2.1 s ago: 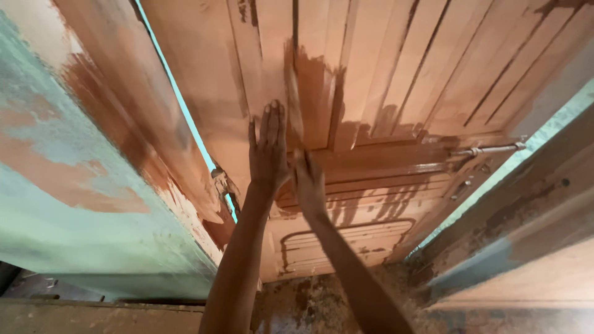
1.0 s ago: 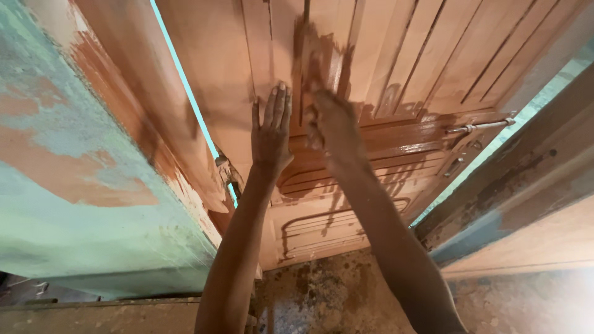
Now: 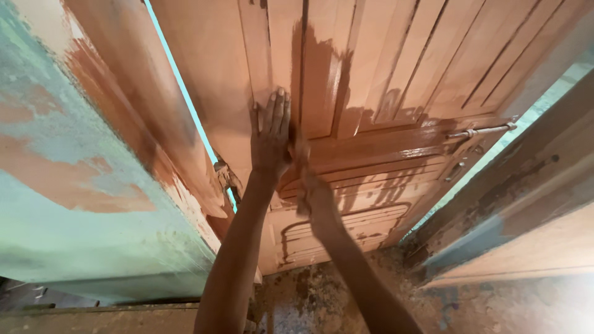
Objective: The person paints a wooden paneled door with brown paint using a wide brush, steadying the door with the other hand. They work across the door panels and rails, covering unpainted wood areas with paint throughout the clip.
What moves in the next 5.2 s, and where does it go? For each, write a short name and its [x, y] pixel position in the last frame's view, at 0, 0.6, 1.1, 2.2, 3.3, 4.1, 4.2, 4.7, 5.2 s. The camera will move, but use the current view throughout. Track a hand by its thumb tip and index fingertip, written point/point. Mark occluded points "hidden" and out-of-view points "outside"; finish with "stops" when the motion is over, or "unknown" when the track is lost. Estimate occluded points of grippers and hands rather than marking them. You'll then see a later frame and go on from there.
wide wooden-handled paintbrush: [301, 153] [316, 61] [300, 181] [326, 173] [333, 119] [349, 138] [356, 74] [313, 120] [319, 118]
left hand: [293, 136]/[285, 95] [285, 142]/[287, 96] [285, 135]/[286, 97] [283, 143]/[284, 98] [311, 176]/[303, 126] [314, 180]/[293, 129] [317, 174]/[297, 123] [307, 165]/[284, 122] [287, 162]/[281, 116]
right hand: [308, 171]/[303, 185] [319, 95]/[305, 96] [308, 193]/[299, 202] [335, 193]/[325, 203] [336, 148]/[342, 139] [355, 150]/[361, 143] [358, 103]/[370, 100] [313, 156]/[323, 141] [320, 152]/[331, 138]

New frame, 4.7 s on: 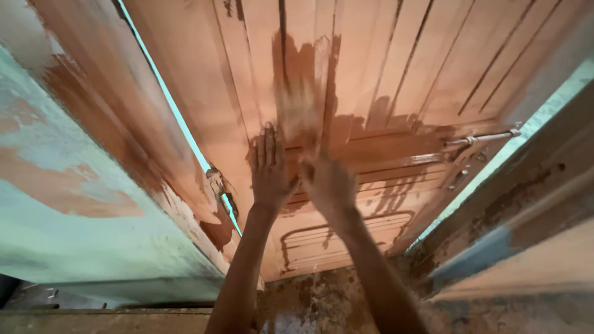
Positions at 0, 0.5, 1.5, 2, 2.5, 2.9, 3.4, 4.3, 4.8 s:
wide wooden-handled paintbrush: [303, 128] [310, 126] [315, 97] [310, 182] [319, 81] [310, 190] [317, 71] [312, 66] [311, 192]
left hand: [300, 172]/[275, 129] [279, 169]/[272, 124] [274, 156]/[272, 116] [276, 149]/[271, 114] [273, 162]/[273, 120] [278, 156]/[272, 119] [271, 159]/[273, 119] stops
right hand: [303, 164]/[313, 149] [310, 160]/[322, 145] [314, 134]/[328, 124] [308, 202]/[319, 186] [314, 130]/[336, 118] [308, 210]/[318, 206] [308, 118]/[334, 103] [304, 108]/[332, 82] [314, 211]/[322, 204]

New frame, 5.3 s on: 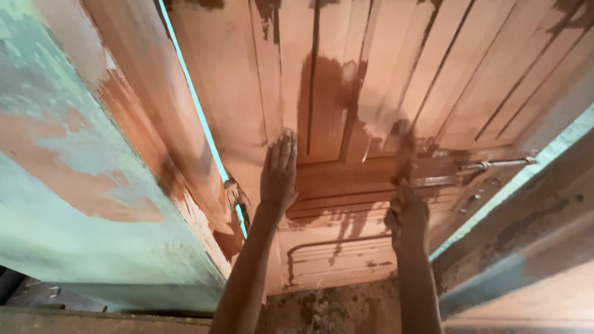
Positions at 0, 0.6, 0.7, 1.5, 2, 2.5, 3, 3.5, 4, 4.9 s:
wide wooden-handled paintbrush: [404, 158] [368, 155] [407, 152] [385, 164] [377, 150] [378, 152] [359, 195] [382, 153] [372, 135] [345, 117]
left hand: [288, 175]/[292, 135] [285, 175]/[291, 136] [286, 175]/[291, 136] [291, 179]/[291, 136] [290, 179]/[291, 136] [286, 177]/[291, 136] [292, 179]/[292, 136] [301, 187]/[292, 139] stops
right hand: [399, 183]/[390, 182] [385, 178]/[375, 178] [408, 176]/[398, 175] [383, 185]/[371, 186] [371, 192]/[384, 181] [371, 183]/[384, 167] [358, 215]/[372, 207] [370, 192]/[389, 176] [369, 170]/[386, 152] [335, 164]/[355, 141]

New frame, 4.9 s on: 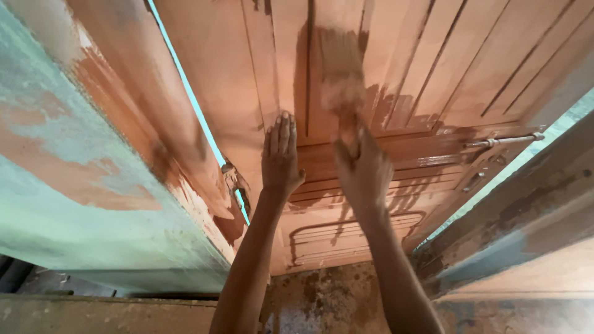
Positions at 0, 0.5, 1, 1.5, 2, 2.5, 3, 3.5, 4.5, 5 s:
wide wooden-handled paintbrush: [344, 95] [324, 179] [317, 191] [299, 143] [293, 227] [290, 189] [368, 177] [306, 223] [298, 207] [301, 207]
left hand: [301, 168]/[290, 118] [293, 159]/[290, 117] [295, 199]/[270, 173] [280, 198]/[264, 176] [270, 205]/[254, 185] [267, 206]/[248, 186] [305, 208]/[287, 183] [293, 210]/[270, 193] [285, 229]/[258, 210] [288, 232]/[262, 209]
right hand: [335, 145]/[355, 121] [323, 202]/[334, 193] [309, 216]/[322, 206] [292, 183]/[310, 165] [285, 240]/[296, 223] [282, 218]/[296, 203] [372, 206]/[367, 194] [313, 227]/[309, 222] [298, 220]/[294, 223] [302, 230]/[297, 234]

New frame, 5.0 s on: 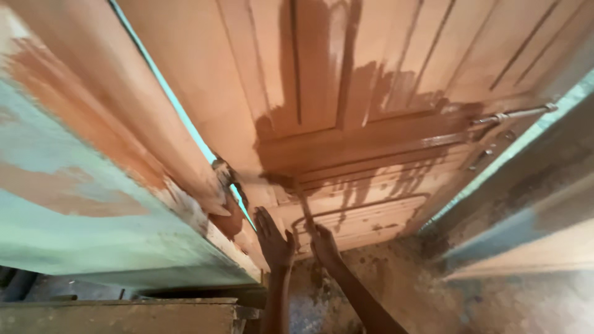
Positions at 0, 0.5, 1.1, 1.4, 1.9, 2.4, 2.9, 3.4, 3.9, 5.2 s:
wide wooden-handled paintbrush: [301, 198] [285, 197] [300, 180] [305, 181] [299, 182] [298, 135] [297, 176] [297, 104] [323, 115] [296, 96]
left hand: [288, 225]/[260, 203] [278, 221]/[248, 202] [284, 200]/[262, 173] [280, 181]/[261, 150] [285, 178]/[255, 138] [276, 180]/[255, 139] [268, 168]/[249, 132] [260, 169]/[246, 131] [266, 166]/[250, 128] [267, 157]/[243, 119]
right hand: [303, 222]/[298, 226] [282, 201]/[280, 211] [301, 206]/[300, 212] [307, 200]/[302, 212] [300, 205]/[298, 222] [302, 159]/[299, 180] [300, 191]/[295, 206] [309, 153]/[304, 166] [348, 155]/[349, 154] [311, 151]/[309, 122]

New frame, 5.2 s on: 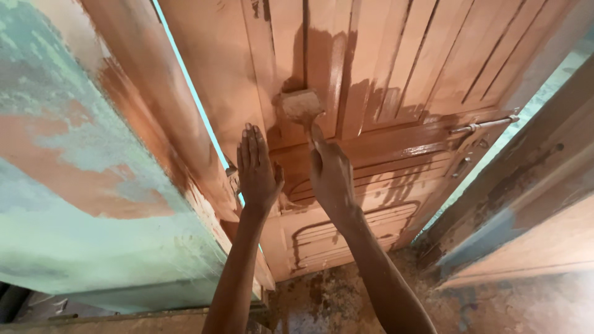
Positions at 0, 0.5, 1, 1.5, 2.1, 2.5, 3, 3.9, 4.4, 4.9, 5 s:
wide wooden-handled paintbrush: [303, 109] [307, 126] [302, 131] [296, 131] [300, 124] [304, 137] [306, 93] [315, 160] [318, 163] [321, 146] [323, 140]
left hand: [276, 164]/[256, 130] [276, 166]/[255, 136] [277, 166]/[252, 135] [281, 160]/[247, 128] [283, 164]/[246, 136] [285, 165]/[256, 133] [286, 171]/[255, 139] [291, 174]/[261, 148] [291, 177]/[260, 154] [295, 182]/[270, 151] [294, 183]/[270, 153]
right hand: [316, 155]/[315, 129] [320, 168]/[319, 139] [318, 178]/[317, 150] [304, 176]/[308, 146] [311, 171]/[314, 143] [313, 184]/[314, 157] [319, 149]/[320, 122] [329, 180]/[321, 171] [330, 186]/[325, 174] [333, 166]/[327, 153] [334, 159]/[328, 145]

